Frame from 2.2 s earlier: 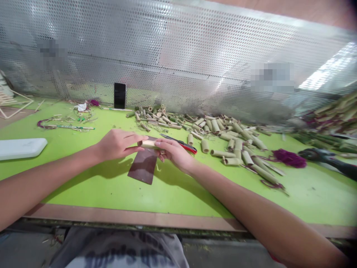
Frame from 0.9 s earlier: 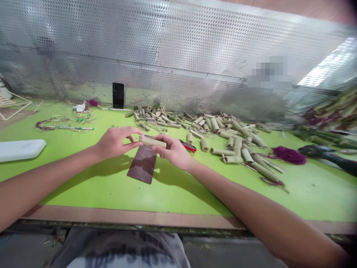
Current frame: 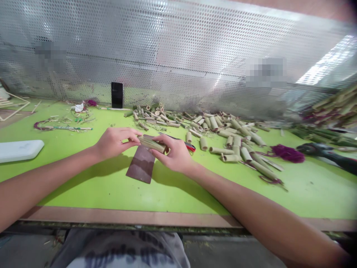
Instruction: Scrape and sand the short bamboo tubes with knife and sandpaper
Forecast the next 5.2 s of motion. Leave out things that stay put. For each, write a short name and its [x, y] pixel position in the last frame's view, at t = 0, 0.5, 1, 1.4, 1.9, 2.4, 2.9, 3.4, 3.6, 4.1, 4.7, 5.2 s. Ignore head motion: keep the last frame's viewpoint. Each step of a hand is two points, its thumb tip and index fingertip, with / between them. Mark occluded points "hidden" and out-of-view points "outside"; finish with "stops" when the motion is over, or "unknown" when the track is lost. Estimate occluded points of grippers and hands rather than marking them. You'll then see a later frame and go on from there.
short pale green bamboo tube: [153, 144] [154, 143] [153, 142] [148, 148] [147, 148] [148, 148] [147, 148] [150, 143] stops
left hand: [140, 143]/[139, 143] [140, 140]/[138, 140] [144, 137]/[142, 131] [144, 138]/[145, 137] [142, 140]/[144, 139] [144, 140]/[145, 138] [141, 140]/[145, 138] [144, 140]/[144, 139] [144, 140]/[143, 139] [143, 140]/[142, 140] stops
right hand: [150, 150]/[150, 142] [151, 147]/[153, 140] [147, 147]/[145, 143] [146, 148]/[142, 154] [144, 149]/[142, 154] [145, 148]/[142, 153] [145, 148]/[143, 153] [146, 147]/[145, 146] stops

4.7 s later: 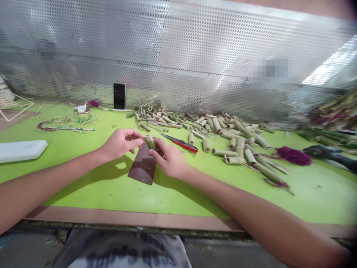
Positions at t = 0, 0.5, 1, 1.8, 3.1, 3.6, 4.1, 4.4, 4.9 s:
left hand: [145, 142]/[144, 142] [145, 142]/[143, 143] [143, 143]/[143, 143] [146, 145]/[143, 142] [115, 125]/[113, 129] [106, 124]/[103, 127] [143, 132]/[142, 148] [145, 137]/[139, 151] [144, 138]/[139, 151]
right hand: [149, 150]/[149, 147] [150, 151]/[149, 147] [149, 151]/[149, 147] [151, 150]/[151, 147] [156, 141]/[145, 148] [157, 139]/[148, 147] [151, 145]/[146, 150] stops

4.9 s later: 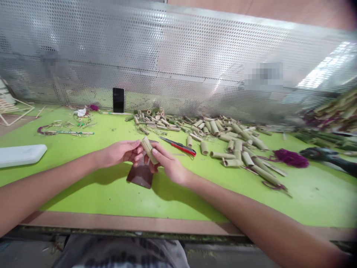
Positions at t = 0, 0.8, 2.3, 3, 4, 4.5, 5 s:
short pale green bamboo tube: [150, 151] [151, 150] [150, 152] [156, 145] [148, 160] [148, 161] [150, 155]
left hand: [143, 142]/[137, 154] [142, 139]/[139, 152] [141, 145]/[136, 155] [134, 139]/[126, 145] [147, 149]/[142, 153] [144, 151]/[141, 158] [147, 152]/[146, 151]
right hand: [150, 149]/[144, 150] [150, 147]/[145, 149] [149, 151]/[145, 151] [155, 142]/[157, 146] [149, 155]/[145, 154] [149, 156]/[145, 155] [151, 156]/[147, 151]

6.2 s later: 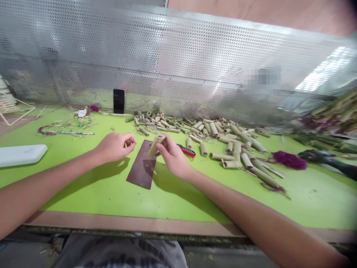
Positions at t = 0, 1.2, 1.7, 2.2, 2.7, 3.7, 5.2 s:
short pale green bamboo tube: [156, 146] [153, 150] [146, 156] [146, 157] [145, 160] [141, 168] [147, 156]
left hand: [135, 146]/[134, 148] [139, 180]/[146, 154] [132, 183]/[144, 149] [132, 184]/[144, 148] [131, 184]/[144, 148] stops
right hand: [156, 143]/[154, 143] [149, 153]/[149, 150] [145, 163]/[137, 162] [148, 161]/[141, 155] [147, 161]/[140, 159] [146, 164]/[140, 160] [149, 158]/[143, 154]

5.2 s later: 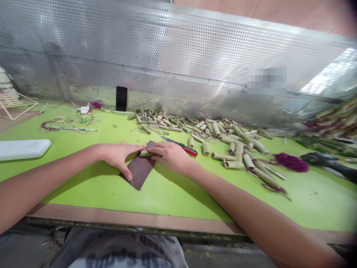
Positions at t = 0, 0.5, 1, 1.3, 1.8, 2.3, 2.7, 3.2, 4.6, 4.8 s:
short pale green bamboo tube: [149, 153] [140, 168] [146, 157] [149, 155] [144, 161] [142, 169] [147, 158] [148, 157] [144, 163] [147, 159]
right hand: [151, 156]/[145, 152] [146, 164]/[140, 161] [148, 159]/[144, 155] [146, 162]/[144, 163] [144, 164]/[138, 160] [145, 164]/[139, 161] [146, 163]/[141, 158] [147, 155]/[142, 153] [146, 163]/[141, 160] [147, 161]/[143, 157]

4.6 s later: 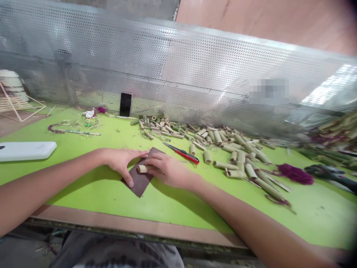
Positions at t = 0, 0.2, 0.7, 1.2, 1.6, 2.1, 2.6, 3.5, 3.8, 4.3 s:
short pale green bamboo tube: [146, 169] [149, 165] [154, 159] [156, 157] [155, 158] [154, 160] [152, 163] [153, 163] [151, 165] [144, 161]
dark brown sandpaper sheet: [142, 175] [143, 175] [137, 145] [138, 138] [137, 138] [138, 145] [138, 145] [136, 139] stops
left hand: [132, 188]/[148, 153] [133, 188]/[148, 152] [122, 150]/[132, 134] [134, 152]/[133, 150] [131, 151]/[132, 144] [131, 148]/[132, 146] [132, 148]/[134, 144] [154, 179]/[157, 149] [152, 183]/[158, 151] [143, 177]/[150, 148]
right hand: [148, 169]/[143, 166] [149, 167]/[145, 163] [155, 162]/[152, 159] [155, 158]/[154, 156] [154, 160]/[153, 158] [153, 161]/[153, 159] [152, 165]/[151, 162] [150, 161]/[147, 152] [149, 161]/[146, 158] [175, 148]/[180, 151]

